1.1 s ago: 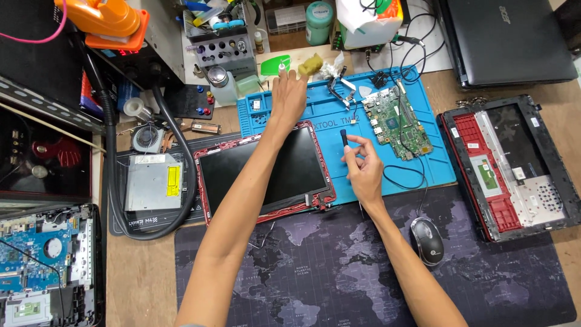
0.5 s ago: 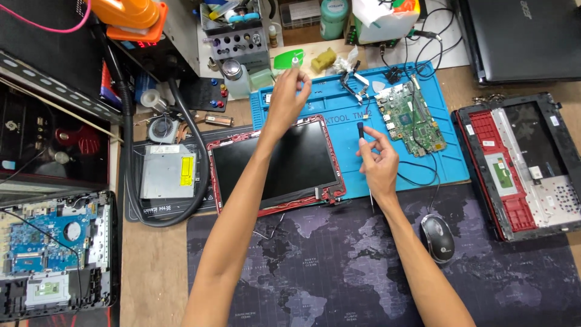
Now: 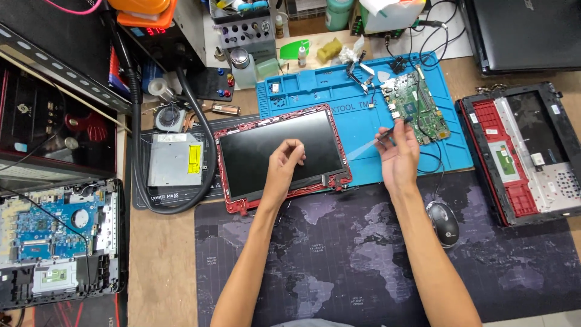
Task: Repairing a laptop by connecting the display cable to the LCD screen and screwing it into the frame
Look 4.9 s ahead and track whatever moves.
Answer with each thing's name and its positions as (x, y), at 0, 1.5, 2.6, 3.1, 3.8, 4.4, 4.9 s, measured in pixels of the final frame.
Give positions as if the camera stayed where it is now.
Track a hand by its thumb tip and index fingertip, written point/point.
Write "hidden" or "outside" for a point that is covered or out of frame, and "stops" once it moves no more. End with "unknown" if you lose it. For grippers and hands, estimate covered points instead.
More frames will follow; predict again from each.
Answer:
black-handled screwdriver: (379, 139) (363, 144) (379, 165) (362, 169) (357, 170) (354, 176) (353, 173)
left hand: (302, 147)/(304, 149) (303, 150)/(305, 152) (320, 195)/(334, 175) (326, 201)/(333, 192) (319, 192)/(318, 189) stops
right hand: (400, 124)/(396, 120) (383, 140)/(386, 141) (388, 164)/(417, 149) (366, 168)/(379, 157) (359, 170)/(372, 167) (359, 173)/(368, 174) (352, 173)/(362, 171)

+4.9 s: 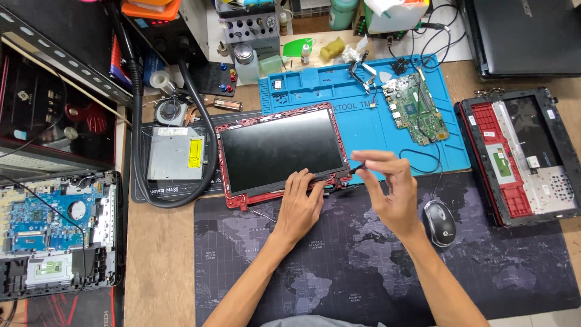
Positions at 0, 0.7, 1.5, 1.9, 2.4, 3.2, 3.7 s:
black-handled screwdriver: (355, 170) (389, 143) (378, 139) (377, 137) (378, 137) (381, 140) (387, 144)
left hand: (320, 191)/(321, 184) (314, 167)/(316, 164) (318, 75)/(327, 63) (317, 74)/(327, 69) (313, 69)/(323, 63) (309, 124)/(308, 119) (305, 166)/(306, 166)
right hand: (354, 169)/(364, 167) (399, 129)/(417, 111) (377, 129)/(376, 115) (377, 128)/(377, 114) (378, 126)/(378, 112) (379, 128)/(381, 114) (391, 128)/(387, 117)

